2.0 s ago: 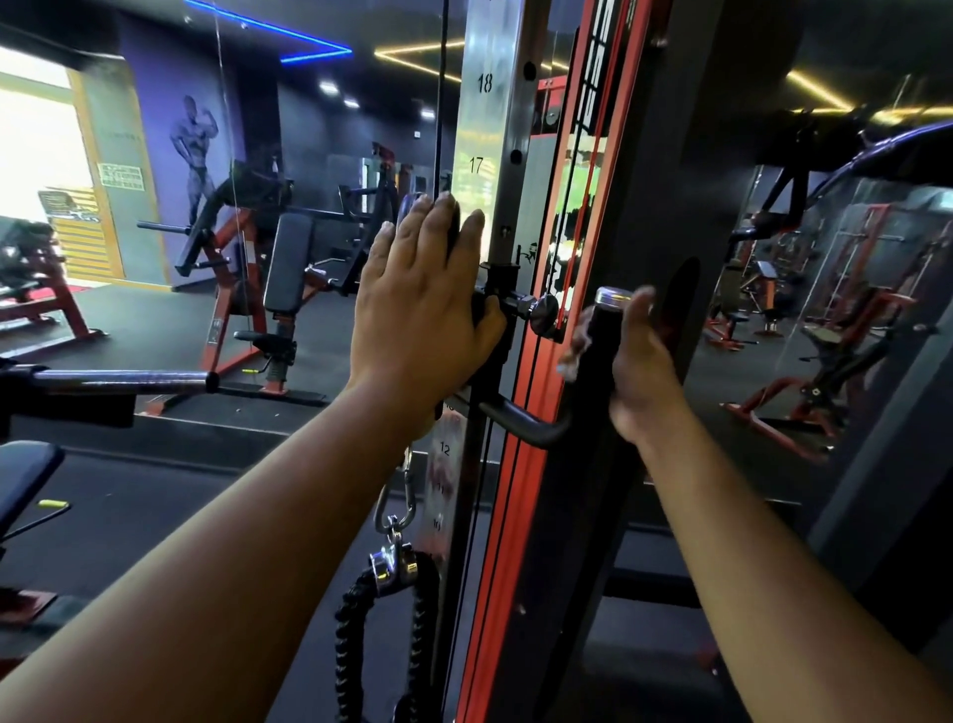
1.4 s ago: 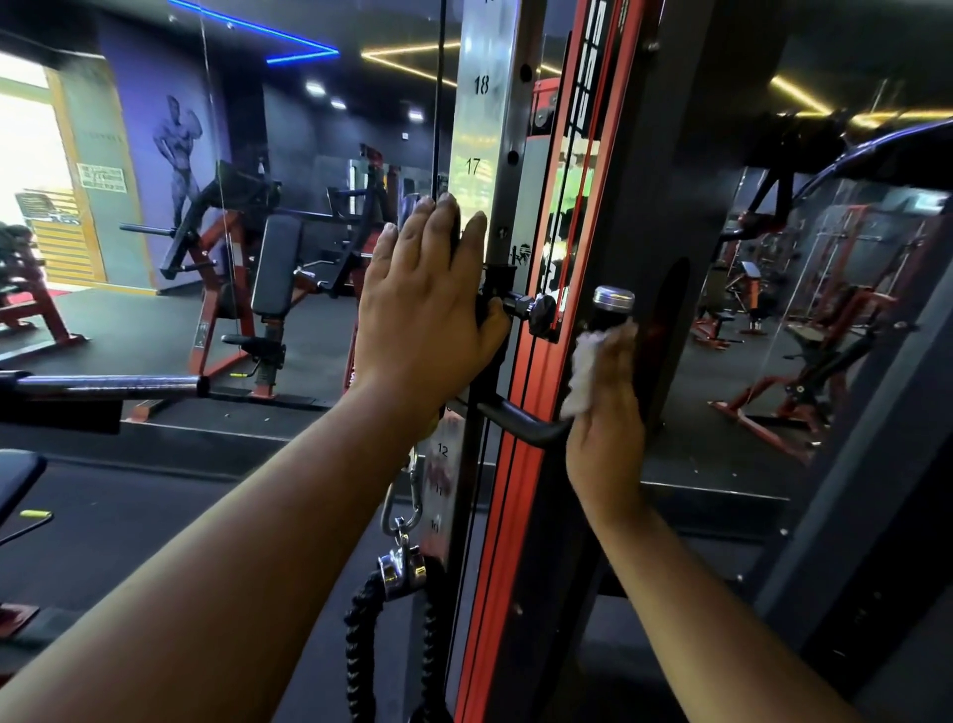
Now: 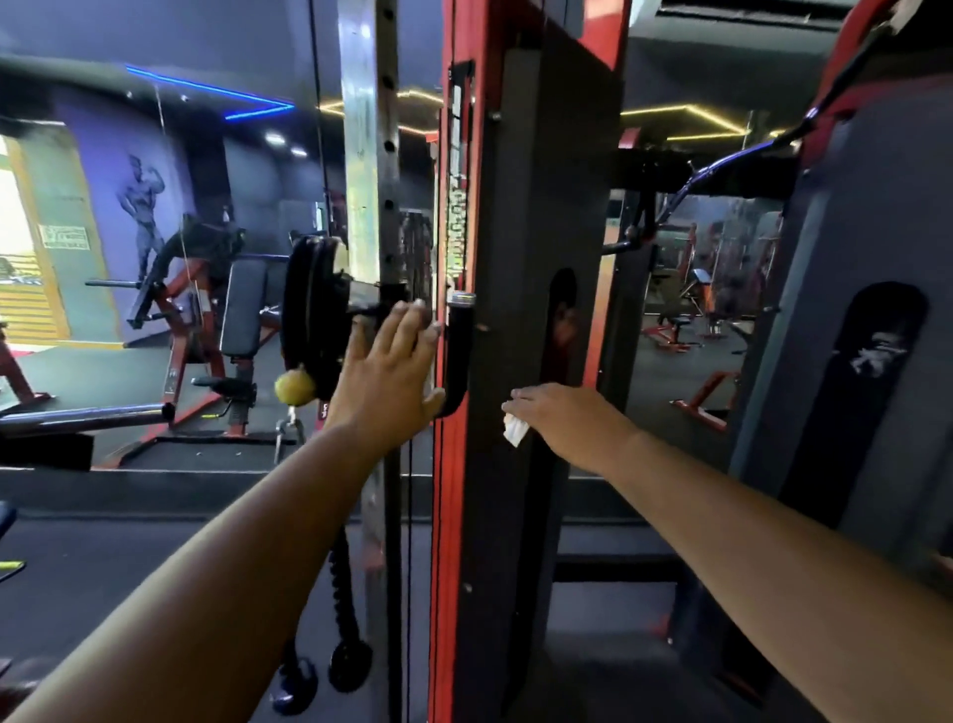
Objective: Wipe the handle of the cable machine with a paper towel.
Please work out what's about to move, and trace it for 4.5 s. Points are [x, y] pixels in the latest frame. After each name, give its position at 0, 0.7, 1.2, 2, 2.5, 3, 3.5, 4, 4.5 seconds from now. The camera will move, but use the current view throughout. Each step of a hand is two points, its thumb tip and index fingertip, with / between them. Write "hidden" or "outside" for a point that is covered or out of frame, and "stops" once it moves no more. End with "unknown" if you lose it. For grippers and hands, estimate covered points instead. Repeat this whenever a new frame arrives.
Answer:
white paper towel: [515, 428] [920, 552] outside outside outside outside outside outside outside
left hand: [447, 384]/[433, 313] [865, 547]/[857, 467] outside outside outside outside outside outside outside
right hand: [536, 413]/[501, 400] outside/[943, 561] outside outside outside outside outside outside outside

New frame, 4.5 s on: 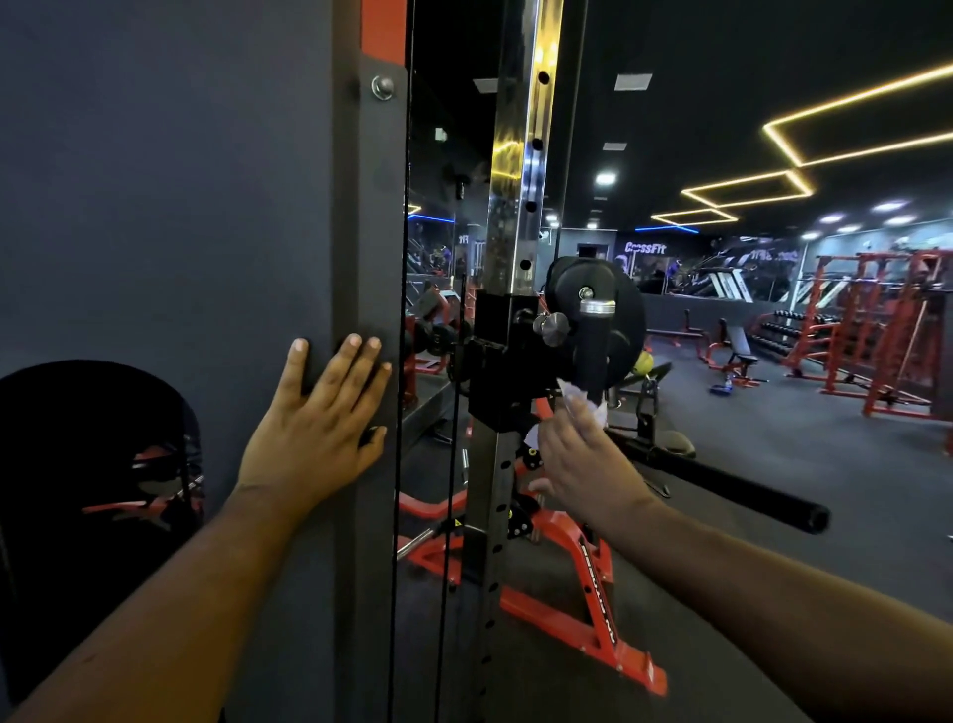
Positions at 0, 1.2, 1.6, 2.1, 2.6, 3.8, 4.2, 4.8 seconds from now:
white paper towel: [573, 405] hidden [553, 403] [574, 349] [567, 349] [551, 416] [609, 449] [746, 490]
left hand: [381, 422]/[378, 353] [378, 425]/[375, 358] [380, 423]/[377, 358] [378, 425]/[373, 359] [376, 423]/[368, 359] [377, 422]/[369, 361] [378, 423]/[375, 363] [706, 516]/[671, 447]
right hand: [541, 477]/[562, 413] [532, 432]/[526, 392] [550, 442]/[549, 422] [606, 379]/[566, 356] [556, 346]/[581, 322] [534, 452]/[539, 425] [607, 456]/[601, 439] [756, 489]/[740, 470]

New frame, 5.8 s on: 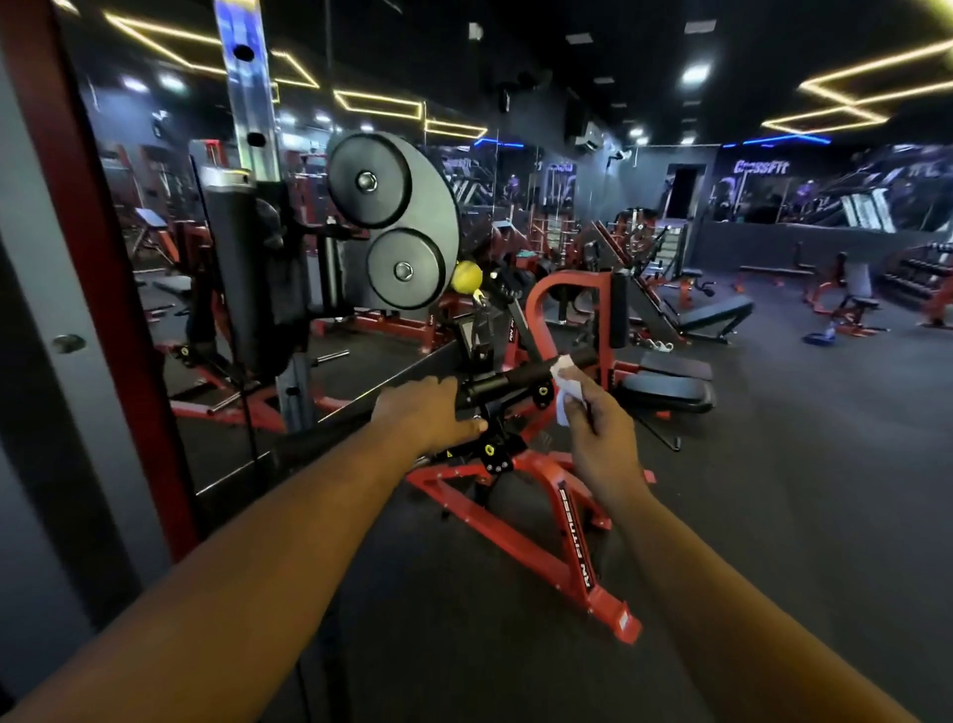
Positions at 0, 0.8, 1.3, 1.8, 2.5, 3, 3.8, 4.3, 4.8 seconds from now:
white paper towel: [566, 388] [510, 366] [542, 359] [555, 355] [524, 356] [530, 353] [568, 351] [561, 361] [581, 347]
left hand: [485, 425]/[451, 379] [499, 389]/[451, 378] [497, 398]/[453, 398] [500, 397]/[456, 400] [495, 395]/[450, 397] [499, 394]/[454, 399] [502, 397]/[459, 406] [498, 400]/[457, 406] [491, 405]/[448, 408]
right hand: [571, 402]/[560, 372] [517, 363]/[514, 376] [553, 360]/[541, 366] [567, 353]/[557, 363] [526, 370]/[506, 363] [530, 365]/[526, 348] [583, 337]/[547, 339] [590, 341]/[550, 342] [590, 330]/[574, 335]

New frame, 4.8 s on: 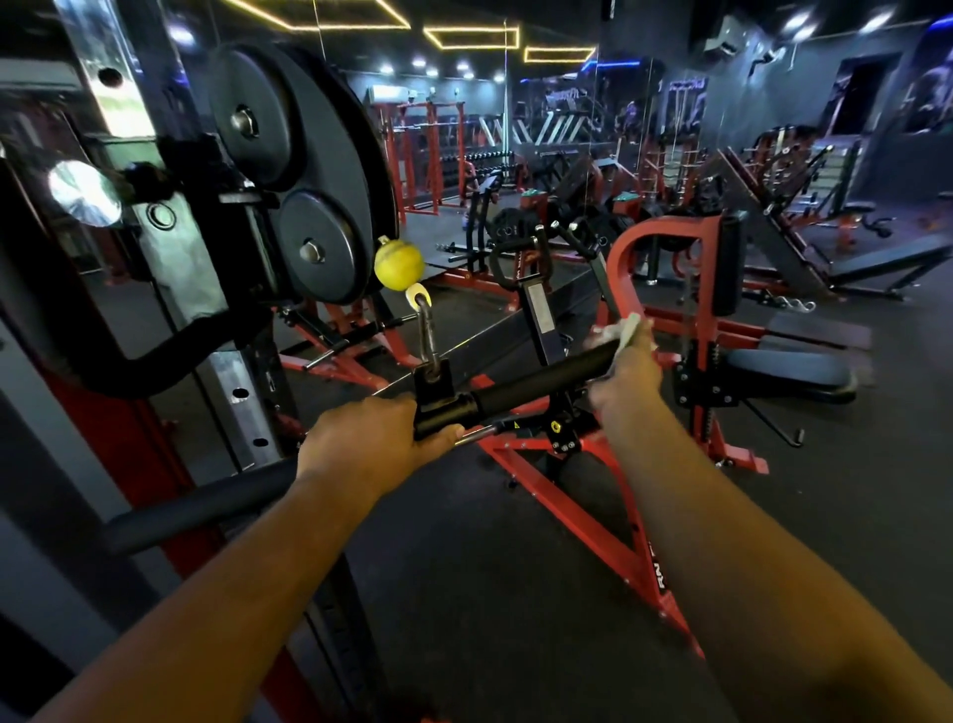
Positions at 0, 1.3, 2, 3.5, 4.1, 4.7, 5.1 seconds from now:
white paper towel: [619, 338] [465, 385] [485, 396] [332, 495] [220, 553] [100, 662] [134, 647]
black straight cable bar: [441, 414] [425, 410] [432, 429] [387, 459] [264, 530] [236, 538] [270, 522]
left hand: [458, 428]/[407, 425] [362, 463]/[342, 436] [380, 503]/[367, 469] [199, 668]/[190, 603] outside/[31, 690] outside/[6, 706] outside/[47, 657]
right hand: [635, 314]/[610, 322] [457, 396]/[459, 357] [488, 352]/[455, 375] [350, 437]/[318, 475] [201, 530]/[177, 560] [84, 651]/[76, 666] [108, 647]/[101, 644]

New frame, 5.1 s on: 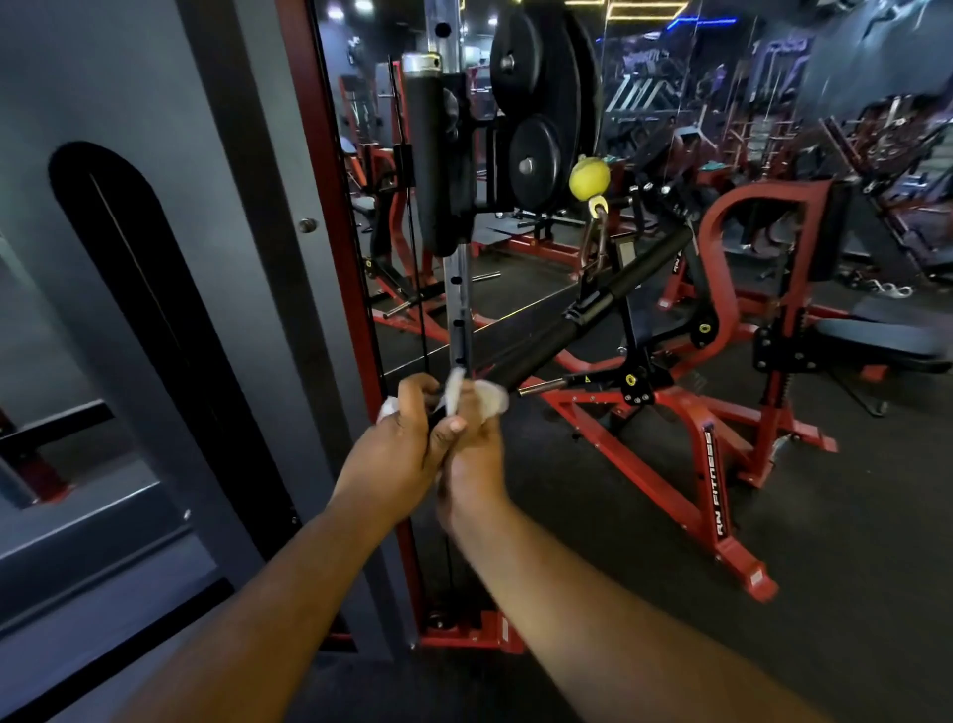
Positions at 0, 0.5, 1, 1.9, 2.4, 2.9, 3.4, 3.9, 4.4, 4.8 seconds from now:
white paper towel: [468, 397] [527, 340] [577, 352] [559, 334] [508, 383] [560, 345] [587, 338] [571, 339] [567, 348] [565, 352]
black straight cable bar: [590, 309] [611, 298] [631, 305] [621, 301] [622, 301] [624, 295] stops
left hand: [462, 418]/[436, 386] [498, 407]/[480, 383] [497, 385]/[468, 369] [506, 395]/[482, 372] [510, 408]/[488, 383] [521, 413]/[504, 387] [527, 406]/[518, 377] stops
right hand: [462, 389]/[442, 397] [539, 316]/[510, 338] [566, 376]/[573, 334] [526, 364]/[519, 331] [520, 383]/[505, 357] [570, 355]/[590, 329] [607, 315]/[559, 325] [576, 317]/[553, 334] [581, 331]/[541, 348] [576, 335]/[540, 349]

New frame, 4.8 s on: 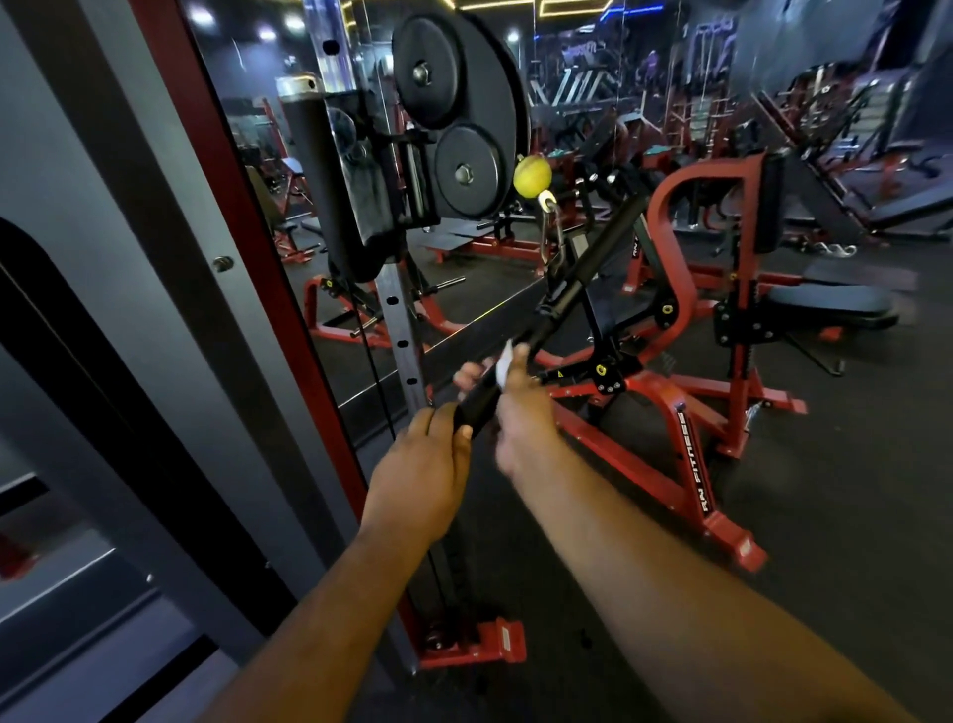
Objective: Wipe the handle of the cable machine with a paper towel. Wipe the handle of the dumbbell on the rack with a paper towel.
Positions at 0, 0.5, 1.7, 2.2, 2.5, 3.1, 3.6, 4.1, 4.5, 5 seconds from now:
white paper towel: [505, 365] [525, 429] [653, 287] [719, 366] [789, 355] [800, 303] [739, 271] [687, 257] [649, 244] [600, 238]
black straight cable bar: [560, 298] [563, 303] [575, 280] [567, 285] [567, 285] [567, 285] hidden hidden hidden hidden
left hand: [464, 426]/[457, 399] [468, 424]/[448, 387] [574, 329]/[549, 283] [683, 386]/[671, 340] [759, 369]/[738, 329] [796, 304]/[784, 317] [711, 263]/[721, 262] [687, 233]/[682, 236] [649, 228]/[642, 232] [588, 221]/[590, 229]
right hand: [512, 346]/[479, 364] [527, 412]/[529, 430] [674, 290]/[666, 264] [732, 367]/[735, 356] [802, 357]/[806, 349] [795, 306]/[806, 304] [760, 271]/[760, 276] [691, 254]/[688, 252] [650, 236]/[650, 236] [608, 228]/[603, 234]

